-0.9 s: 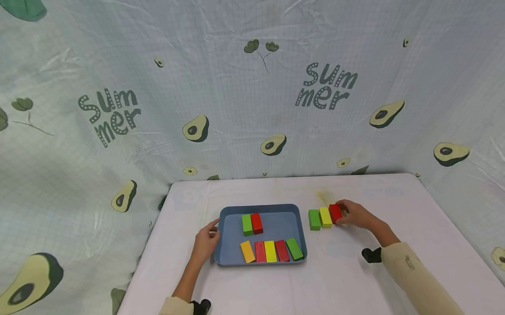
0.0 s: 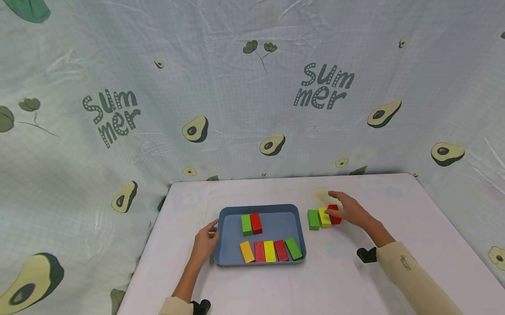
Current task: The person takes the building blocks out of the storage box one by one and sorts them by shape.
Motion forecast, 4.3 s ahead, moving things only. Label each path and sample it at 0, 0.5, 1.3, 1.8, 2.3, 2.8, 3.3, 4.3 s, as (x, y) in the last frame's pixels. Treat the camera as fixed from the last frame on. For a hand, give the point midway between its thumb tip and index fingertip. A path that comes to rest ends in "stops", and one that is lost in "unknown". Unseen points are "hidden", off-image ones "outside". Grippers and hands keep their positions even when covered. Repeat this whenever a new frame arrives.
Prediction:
right hand: (323, 202) (311, 199) (297, 202) (287, 206) (283, 206) (278, 209) (272, 211) (261, 216)

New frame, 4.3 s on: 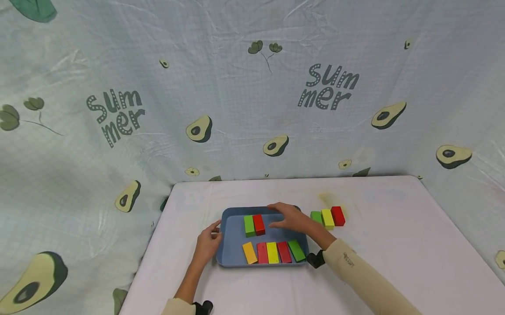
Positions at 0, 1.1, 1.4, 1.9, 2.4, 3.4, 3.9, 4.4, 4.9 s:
red rectangular block: (259, 224) (259, 224) (259, 224) (259, 224) (259, 224) (259, 224) (259, 224) (262, 220) (267, 218)
right hand: (264, 217) (261, 221) (261, 223) (259, 224) (259, 224) (255, 225) (255, 225) (259, 220) (263, 217)

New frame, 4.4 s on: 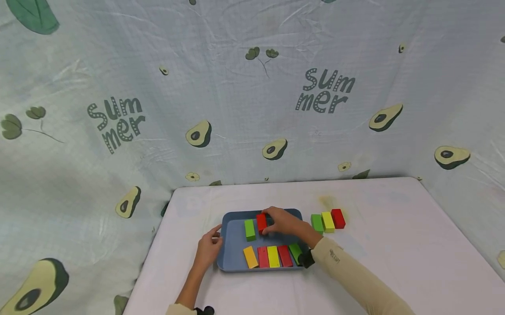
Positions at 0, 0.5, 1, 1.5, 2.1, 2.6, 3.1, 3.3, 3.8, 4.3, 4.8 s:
red rectangular block: (262, 223) (266, 221) (271, 220) (282, 213) (293, 210) (301, 209) (307, 207) (312, 206) (322, 206) (332, 205) (340, 204)
right hand: (259, 223) (262, 221) (268, 220) (278, 214) (289, 210) (297, 208) (303, 206) (308, 206) (318, 205) (328, 204) (337, 203)

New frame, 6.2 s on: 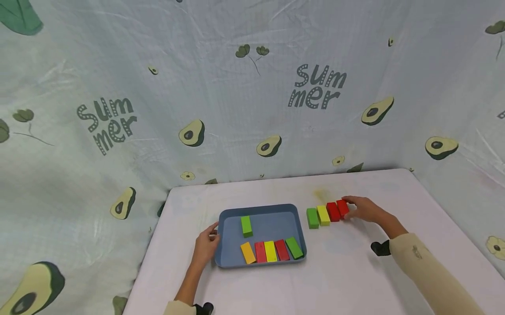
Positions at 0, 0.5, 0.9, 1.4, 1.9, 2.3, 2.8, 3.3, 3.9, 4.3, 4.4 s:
right hand: (339, 208) (340, 210) (341, 210) (341, 206) (331, 201) (319, 200) (312, 202) (306, 203) (296, 206) (290, 206) (288, 206)

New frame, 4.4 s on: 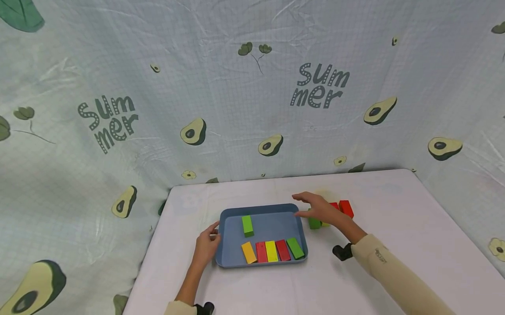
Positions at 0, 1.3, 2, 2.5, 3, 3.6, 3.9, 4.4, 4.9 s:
right hand: (290, 206) (276, 208) (270, 209) (266, 210) (262, 212) (257, 214) (252, 216) (247, 217) (245, 219)

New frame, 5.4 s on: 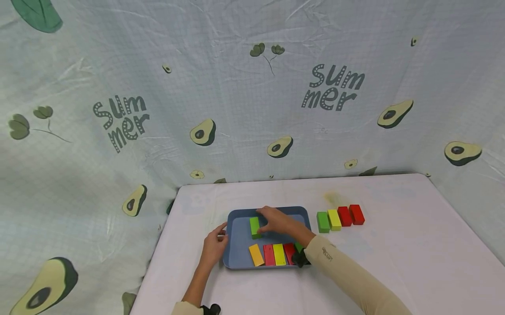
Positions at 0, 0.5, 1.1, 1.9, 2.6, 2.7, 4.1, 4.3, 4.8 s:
green rectangular block: (255, 227) (255, 227) (256, 228) (263, 222) (270, 219) (271, 218) (290, 211) (293, 209) (299, 207)
right hand: (253, 222) (254, 226) (254, 228) (261, 221) (268, 218) (270, 217) (288, 210) (291, 209) (297, 207)

